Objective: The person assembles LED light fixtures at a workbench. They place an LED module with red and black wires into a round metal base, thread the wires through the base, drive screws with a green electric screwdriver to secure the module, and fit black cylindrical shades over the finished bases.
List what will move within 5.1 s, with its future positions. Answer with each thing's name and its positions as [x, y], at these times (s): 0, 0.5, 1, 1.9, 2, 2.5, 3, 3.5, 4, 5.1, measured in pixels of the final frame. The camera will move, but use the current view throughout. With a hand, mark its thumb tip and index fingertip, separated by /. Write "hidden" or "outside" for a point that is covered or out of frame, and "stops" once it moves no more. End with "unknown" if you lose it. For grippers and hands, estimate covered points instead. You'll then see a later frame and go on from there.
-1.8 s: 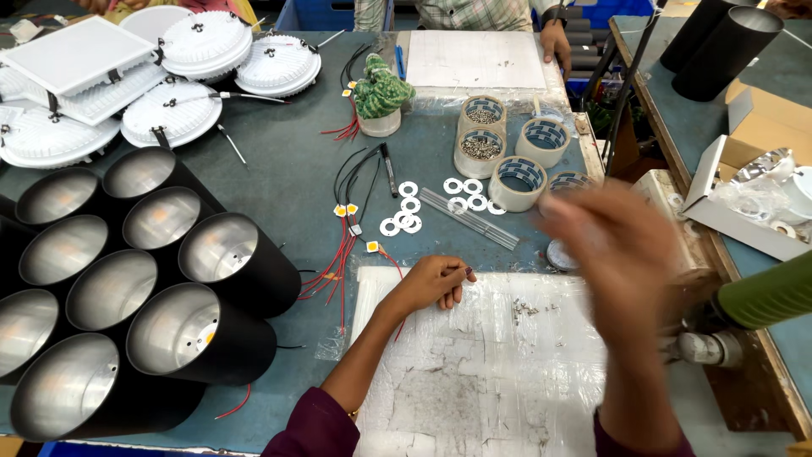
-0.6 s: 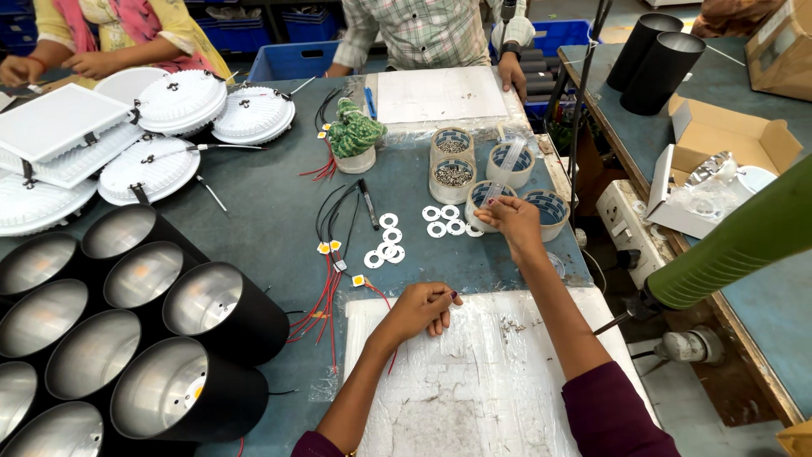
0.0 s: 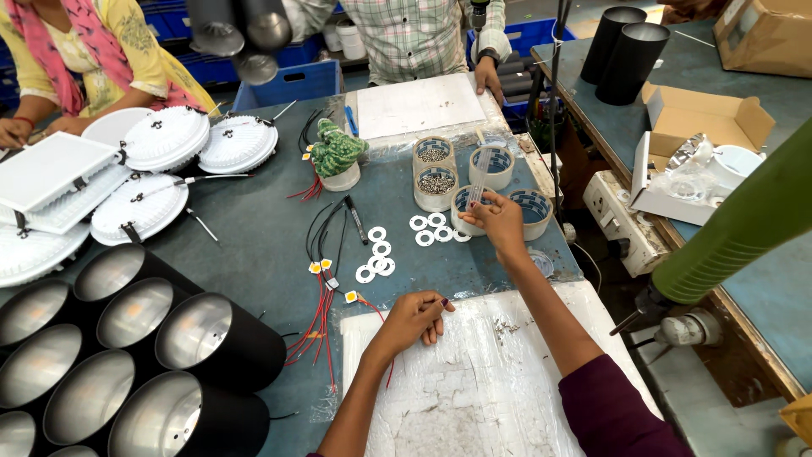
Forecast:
clear plastic strip: [480, 176] [531, 180] [479, 201] [474, 220] [464, 226] [430, 220] [403, 224] [452, 195] [445, 214] [428, 178]
left hand: [442, 303]/[451, 313] [473, 321]/[482, 331] [432, 345]/[443, 354] [433, 359]/[443, 368] [425, 364]/[436, 373] [400, 370]/[411, 379] [383, 373]/[394, 382] [415, 333]/[424, 342] [414, 338]/[423, 345] [406, 289]/[414, 297]
right hand: [475, 202]/[478, 191] [521, 203]/[520, 196] [481, 220]/[477, 218] [464, 252]/[477, 232] [462, 260]/[470, 230] [449, 275]/[434, 244] [405, 259]/[414, 253] [440, 221]/[448, 209] [467, 226]/[454, 212] [453, 195]/[429, 182]

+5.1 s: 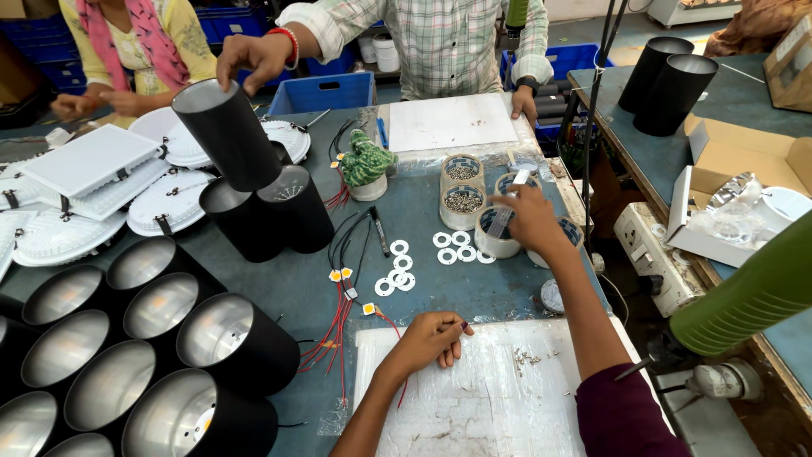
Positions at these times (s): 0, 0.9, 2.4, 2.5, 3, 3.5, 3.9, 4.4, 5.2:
black cylindrical metal housing: [226, 133] [226, 133] outside outside outside outside outside stops
LED module with red and black wires: [369, 308] [369, 308] [369, 308] [369, 308] [369, 308] [374, 313] [383, 313] outside outside
left hand: [461, 326]/[469, 336] [434, 333]/[435, 337] outside/[387, 433] outside/[401, 444] outside/[395, 450] [400, 341]/[364, 336] [347, 361]/[339, 362] outside outside
right hand: [520, 220]/[493, 202] [326, 300]/[318, 277] outside outside outside outside outside/[530, 421] outside outside

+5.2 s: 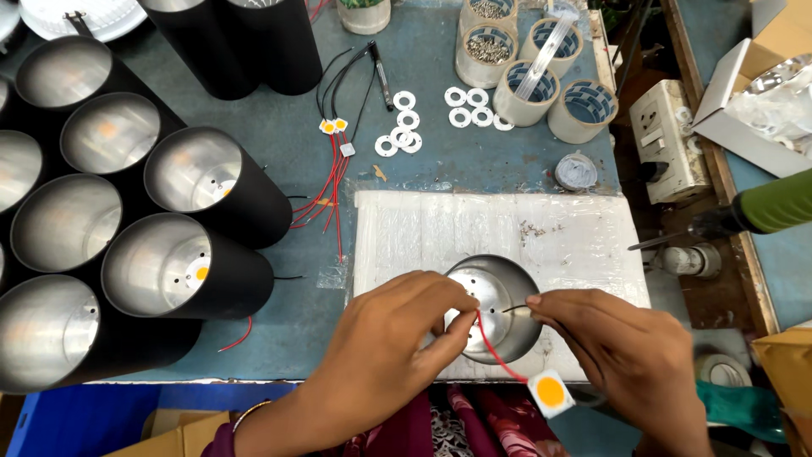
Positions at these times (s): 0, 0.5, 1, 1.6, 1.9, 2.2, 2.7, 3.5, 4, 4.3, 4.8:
LED module with red and black wires: [549, 392] [537, 357] [526, 353] [503, 358] [482, 345] [490, 349] [494, 333] [481, 315] [487, 315] [491, 300] [478, 304]
left hand: [466, 325]/[464, 311] [468, 301]/[462, 292] [472, 300]/[463, 291] [462, 316]/[459, 304] [451, 318]/[450, 313] [443, 312]/[451, 301] [454, 356]/[456, 310] [446, 324]/[444, 316] [465, 336]/[458, 327] [470, 320]/[471, 303] [459, 322]/[459, 309]
right hand: [551, 324]/[541, 303] [532, 317]/[519, 298] [524, 319]/[513, 307] [516, 318]/[499, 304] [526, 328]/[508, 318] [525, 345]/[496, 316] [529, 365]/[532, 349] [498, 325]/[496, 308] [512, 320]/[508, 311] [496, 318]/[503, 305] [533, 291]/[514, 272]

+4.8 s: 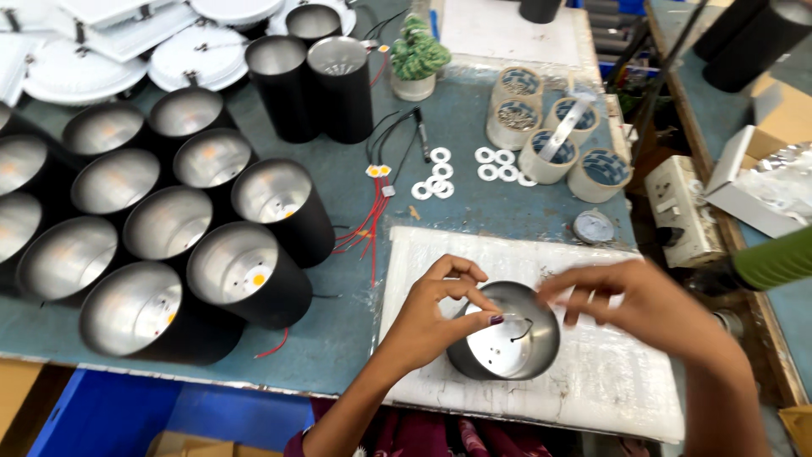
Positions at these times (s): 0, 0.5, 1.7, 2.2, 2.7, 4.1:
LED module with red and black wires: [510, 316] [493, 308] [496, 316] [497, 318] [501, 317] [510, 319]
left hand: [494, 324]/[494, 313] [476, 319]/[480, 311] [475, 321]/[480, 314] [477, 323]/[480, 316] [479, 325]/[483, 316] [491, 326]/[494, 315]
right hand: [562, 306]/[544, 290] [606, 253]/[625, 217] [607, 232]/[595, 225] [618, 228]/[607, 228] [614, 234]/[601, 225] [637, 226]/[628, 223]

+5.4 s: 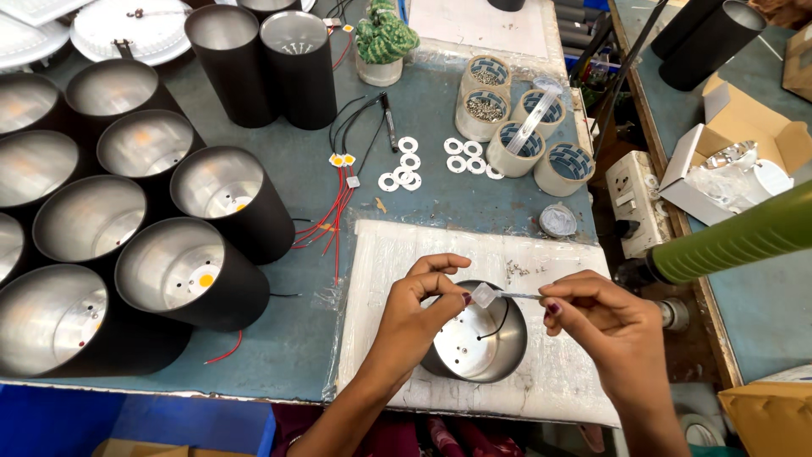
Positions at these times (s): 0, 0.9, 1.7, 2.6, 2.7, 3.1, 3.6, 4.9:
LED module with red and black wires: [483, 296] [494, 294] [494, 296] [490, 291] [490, 291] [492, 293] [472, 309] [468, 335]
small flat paste applicator stick: [518, 296] [512, 311] [522, 302] [514, 310] [513, 311] [517, 324] [557, 233] hidden
left hand: [462, 303]/[464, 311] [475, 297]/[477, 310] [477, 305]/[477, 310] [472, 291]/[474, 304] [472, 291]/[473, 305] [474, 296]/[475, 308] [445, 318]/[453, 306] [439, 336]/[438, 325]
right hand: [553, 308]/[547, 291] [545, 334]/[521, 320] [564, 311]/[551, 310] [555, 336]/[529, 323] [554, 337]/[527, 324] [573, 337]/[552, 330] [564, 234]/[560, 231] [492, 349]/[495, 337]

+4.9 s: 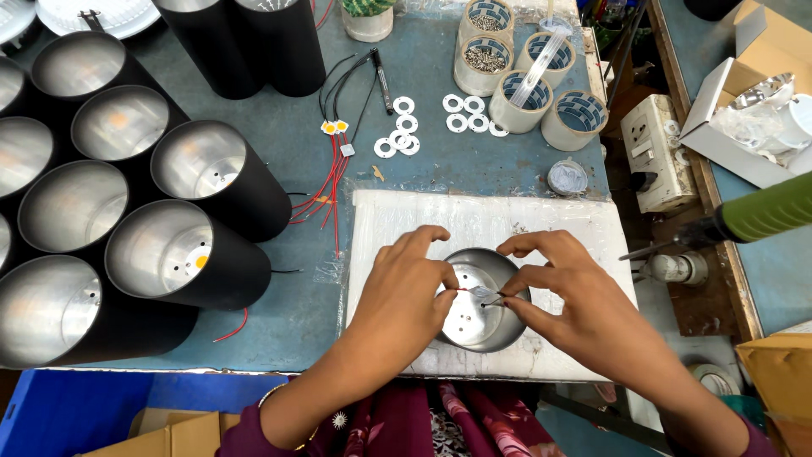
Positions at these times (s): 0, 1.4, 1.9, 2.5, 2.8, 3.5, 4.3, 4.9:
LED module with red and black wires: [485, 296] [479, 306] [468, 293] [469, 294] [471, 296] [467, 301] hidden hidden
left hand: [455, 298]/[453, 288] [470, 318]/[464, 306] [463, 308]/[464, 286] [459, 302]/[458, 275] [447, 277]/[461, 264] [449, 289]/[459, 278] [446, 302]/[449, 280] [448, 304]/[453, 278]
right hand: [510, 309]/[513, 297] [497, 305]/[496, 297] [493, 369]/[498, 308] [483, 369]/[478, 308] [485, 370]/[485, 304] [481, 372]/[482, 304] [476, 373]/[476, 306] [490, 365]/[466, 310]

